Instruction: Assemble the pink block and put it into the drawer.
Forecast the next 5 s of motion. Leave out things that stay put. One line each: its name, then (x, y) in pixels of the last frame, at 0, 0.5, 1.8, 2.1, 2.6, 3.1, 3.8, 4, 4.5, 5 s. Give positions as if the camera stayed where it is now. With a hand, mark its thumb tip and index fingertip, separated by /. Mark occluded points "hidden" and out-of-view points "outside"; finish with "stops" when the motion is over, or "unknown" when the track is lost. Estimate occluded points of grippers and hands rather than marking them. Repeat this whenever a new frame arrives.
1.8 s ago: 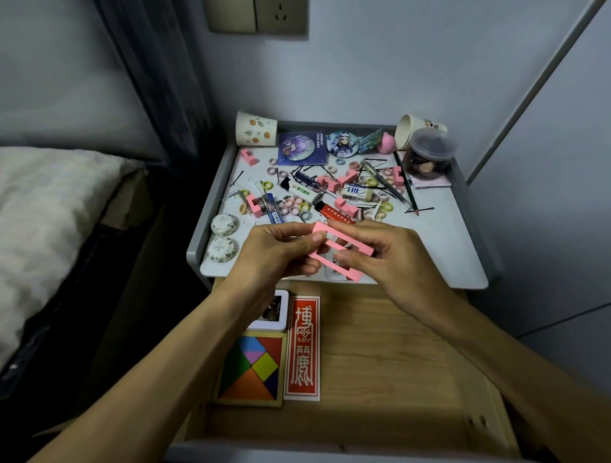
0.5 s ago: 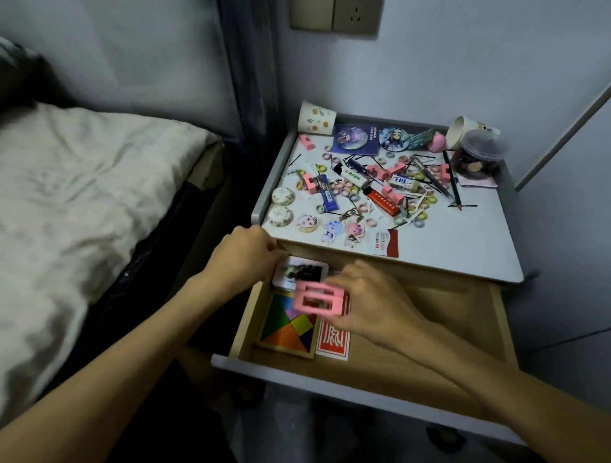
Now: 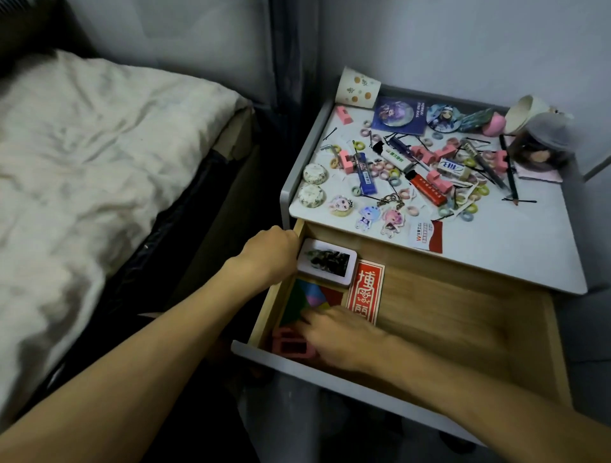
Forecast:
pink notched block piece: (346, 160) (346, 160) (346, 160) (346, 160) (353, 163) (362, 165) (371, 166) (382, 174) (431, 235) (424, 221)
pink notched block piece: (439, 181) (439, 181) (439, 181) (439, 181) (435, 174) hidden hidden hidden (465, 220) (477, 222)
pink notched block piece: (422, 154) (422, 154) (422, 154) (422, 154) (422, 154) (422, 154) (422, 139) (430, 122) (440, 212) (441, 206)
left hand: (288, 255)/(285, 257) (292, 258)/(288, 256) (333, 212)/(326, 203) (355, 167)/(352, 146) (353, 162)/(354, 141) (378, 171)/(369, 158) (374, 159)/(374, 145) (390, 165)/(391, 160) (442, 213)/(440, 216) (428, 198)/(430, 201)
right hand: (312, 335)/(297, 324) (307, 340)/(289, 326) (369, 264)/(357, 255) (444, 175)/(446, 164) (435, 174)/(434, 166) (440, 137)/(432, 144) (421, 142)/(434, 150) (425, 134)/(429, 149) (434, 223)/(442, 224) (443, 214)/(433, 217)

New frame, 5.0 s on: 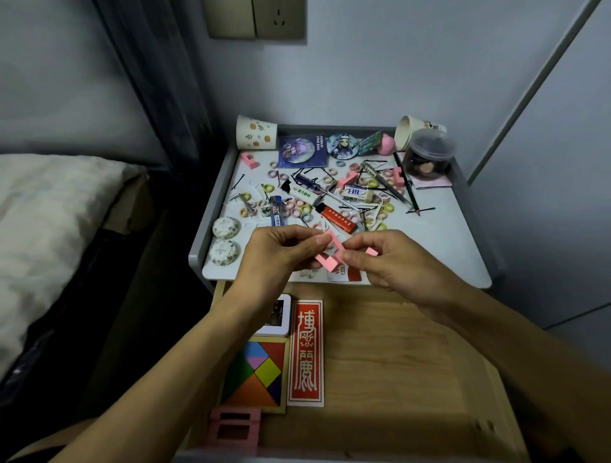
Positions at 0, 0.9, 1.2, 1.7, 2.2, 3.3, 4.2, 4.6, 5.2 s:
pink notched block piece: (327, 261) (325, 248) (326, 250) (329, 251) (329, 254) (329, 258) (341, 265) (330, 260) (329, 260)
pink notched block piece: (371, 252) (373, 246) (372, 248) (373, 248) (371, 250) (390, 250) (340, 242) stops
pink notched block piece: (336, 243) (341, 245) (342, 246) (343, 248) (343, 249) (343, 260) (353, 267) (343, 263) (342, 263)
left hand: (323, 239)/(328, 239) (317, 239)/(322, 235) (319, 242)/(322, 233) (322, 244)/(323, 242) (325, 245)/(327, 237) (323, 250)/(325, 246) (335, 256)/(335, 245) (325, 253)/(328, 244) (323, 253)/(325, 245)
right hand: (339, 252)/(333, 256) (340, 253)/(336, 231) (338, 255)/(334, 232) (341, 256)/(335, 233) (340, 257)/(334, 237) (367, 225)/(351, 224) (344, 244)/(342, 229) (336, 260)/(335, 220) (342, 251)/(336, 219)

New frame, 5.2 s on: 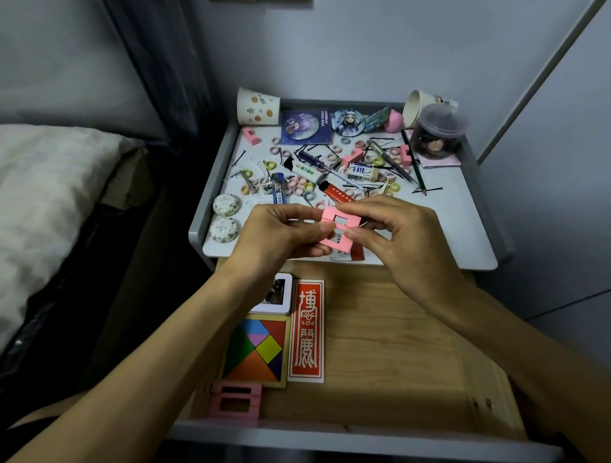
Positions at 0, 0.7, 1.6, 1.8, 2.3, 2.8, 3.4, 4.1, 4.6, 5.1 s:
pink notched block piece: (332, 238) (325, 249) (273, 405) stops
pink notched block piece: (342, 216) (336, 233) (270, 392) stops
pink notched block piece: (352, 157) (352, 157) (352, 157) (352, 157) (352, 157) (352, 157) (352, 157) (347, 127) (229, 155) (199, 156)
pink notched block piece: (405, 154) (405, 154) (405, 154) (405, 154) (405, 154) (405, 154) (395, 149) (383, 143) (360, 138) (329, 132)
left hand: (327, 230)/(329, 222) (323, 238)/(321, 239) (221, 289)/(212, 273) (222, 289)/(213, 272) (225, 290)/(218, 271) (227, 289)/(216, 273) (338, 153)/(340, 152) (352, 122)/(337, 136) (231, 162)/(227, 164) (198, 149)/(198, 151)
right hand: (346, 228)/(341, 195) (337, 261)/(336, 217) (282, 389)/(261, 374) (281, 388)/(257, 375) (276, 395)/(249, 380) (293, 385)/(263, 349) (403, 158)/(394, 156) (389, 138)/(387, 129) (281, 134)/(292, 137) (253, 125)/(261, 124)

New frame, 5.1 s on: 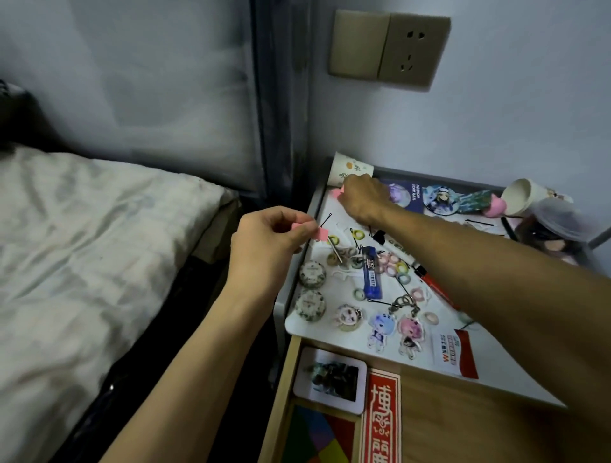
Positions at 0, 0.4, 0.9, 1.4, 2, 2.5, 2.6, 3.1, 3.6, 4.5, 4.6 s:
pink notched block piece: (314, 232) (373, 268) (493, 373) (478, 358) (473, 343) (476, 347) (476, 348) (470, 360) (483, 379) (472, 361) (471, 362)
pink notched block piece: (453, 222) (431, 216) (534, 342) (535, 354) (528, 352) (527, 354) (525, 353) (544, 348) (491, 347) (484, 337) (483, 337)
pink notched block piece: (336, 193) (401, 218) (479, 337) (478, 335) (484, 344) (485, 344) (486, 347) (483, 364) (497, 381) (486, 368) (485, 368)
left hand: (314, 223)/(315, 226) (371, 261)/(359, 231) (488, 353)/(485, 340) (474, 336)/(468, 332) (457, 334)/(461, 323) (461, 338)/(464, 319) (466, 339)/(464, 322) (462, 347)/(461, 339) (474, 362)/(466, 347) (462, 349)/(464, 343) (462, 349)/(464, 343)
right hand: (343, 190)/(349, 189) (405, 217)/(403, 227) (499, 342)/(490, 347) (495, 349)/(480, 336) (490, 346)/(475, 320) (486, 349)/(470, 324) (484, 349)/(468, 324) (509, 335)/(484, 335) (500, 345)/(491, 326) (462, 378)/(475, 310) (463, 378)/(476, 310)

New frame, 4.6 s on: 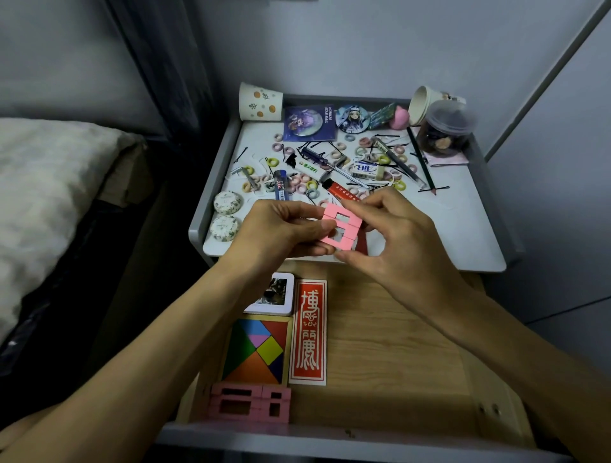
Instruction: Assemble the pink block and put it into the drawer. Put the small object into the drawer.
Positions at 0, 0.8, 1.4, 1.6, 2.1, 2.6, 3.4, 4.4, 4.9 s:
pink notched block piece: (334, 235) (268, 384) (231, 403) (229, 404) (221, 406) stops
pink notched block piece: (344, 214) (267, 368) (226, 389) (227, 389) (223, 391) (224, 389) (224, 389) (224, 389) hidden
pink notched block piece: (347, 239) (277, 385) (240, 403) (238, 404) (229, 407) (230, 407) (230, 407) (230, 407) hidden
round badge with pink cartoon face: (255, 232) (255, 232) (255, 232) (255, 232) (255, 232) (255, 232) (256, 233) (277, 250) (222, 395)
white floral round badge: (224, 227) (224, 227) (224, 227) (224, 227) (224, 227) (224, 227) (231, 228) (229, 246) (228, 256)
white floral round badge: (227, 202) (227, 202) (227, 202) (227, 202) (227, 202) (227, 202) (227, 202) (237, 185) hidden
left hand: (329, 227)/(333, 223) (212, 280)/(194, 276) (211, 286)/(212, 273) (211, 288)/(212, 275) (210, 286)/(212, 281) (209, 259)/(197, 252) (228, 227)/(223, 204) (235, 197)/(232, 176) (234, 263)/(231, 242)
right hand: (337, 253)/(344, 196) (265, 398)/(259, 369) (246, 387)/(222, 375) (243, 391)/(223, 377) (228, 396)/(213, 383) (251, 329)/(241, 317) (251, 245)/(251, 223) (277, 241)/(276, 240) (210, 395)/(221, 388)

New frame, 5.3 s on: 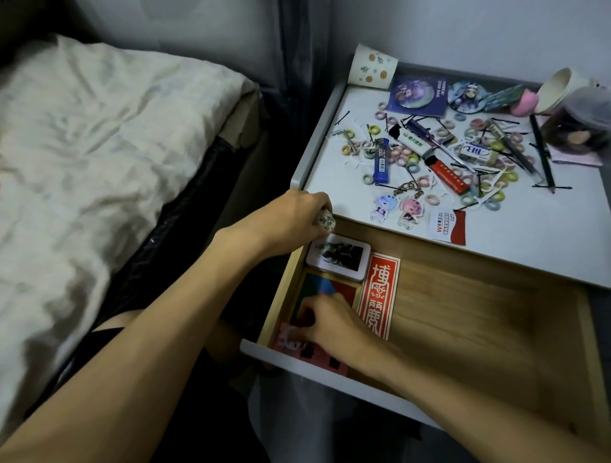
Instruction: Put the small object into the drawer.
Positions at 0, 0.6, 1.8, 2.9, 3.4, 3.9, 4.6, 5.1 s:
white floral round badge: (326, 220) (357, 256) (324, 352) hidden hidden hidden hidden (349, 349)
purple illustrated card: (418, 96) (418, 96) (418, 96) (418, 96) (431, 97) (430, 88) (452, 182) (401, 209)
teal illustrated card: (504, 98) (504, 98) (504, 98) (504, 98) (498, 98) (501, 93) (480, 156) (406, 190)
left hand: (328, 229)/(328, 210) (362, 269)/(373, 231) (316, 248)/(313, 244) (416, 114)/(412, 111) (438, 98)/(399, 79) (431, 84)/(417, 62) (466, 131)/(472, 157) (414, 178)/(413, 192)
right hand: (284, 332)/(297, 328) (352, 249)/(350, 250) (322, 352)/(306, 328) (473, 135)/(470, 126) (495, 99)/(511, 79) (527, 86)/(515, 76) (484, 163)/(487, 143) (451, 227)/(475, 207)

